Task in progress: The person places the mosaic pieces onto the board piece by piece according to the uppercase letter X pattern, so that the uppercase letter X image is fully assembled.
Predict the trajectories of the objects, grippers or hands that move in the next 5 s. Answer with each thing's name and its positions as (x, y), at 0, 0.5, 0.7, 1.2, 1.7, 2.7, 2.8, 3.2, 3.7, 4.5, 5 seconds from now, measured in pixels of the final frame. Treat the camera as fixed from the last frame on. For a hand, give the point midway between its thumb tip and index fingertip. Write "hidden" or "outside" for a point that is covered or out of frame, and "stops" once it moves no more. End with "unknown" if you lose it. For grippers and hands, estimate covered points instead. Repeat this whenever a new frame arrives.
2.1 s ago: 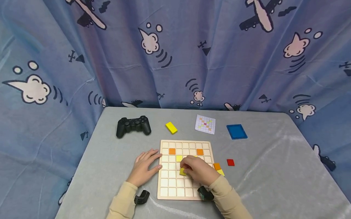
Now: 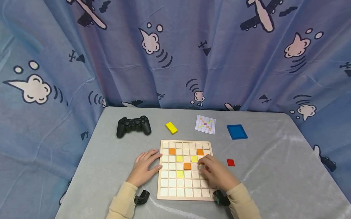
yellow square mosaic tile: (220, 174) (220, 174) (220, 174) (222, 174) (215, 172) (196, 175) stops
right hand: (204, 167) (226, 173) (225, 174) (225, 174) (221, 169) (202, 173) (202, 173) (202, 173) (202, 171) (222, 160) (224, 162)

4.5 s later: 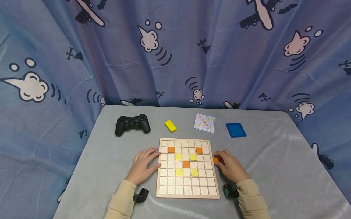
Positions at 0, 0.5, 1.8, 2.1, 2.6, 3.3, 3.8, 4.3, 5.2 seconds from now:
orange square mosaic tile: (216, 160) (217, 162) (172, 180) stops
red square mosaic tile: (230, 160) (230, 160) (230, 160) (230, 160) (230, 160) (230, 160) (230, 160) (231, 161) (203, 181)
right hand: (221, 158) (223, 160) (178, 177) (177, 178) (177, 179) (201, 161) (230, 159) (232, 162) (209, 176)

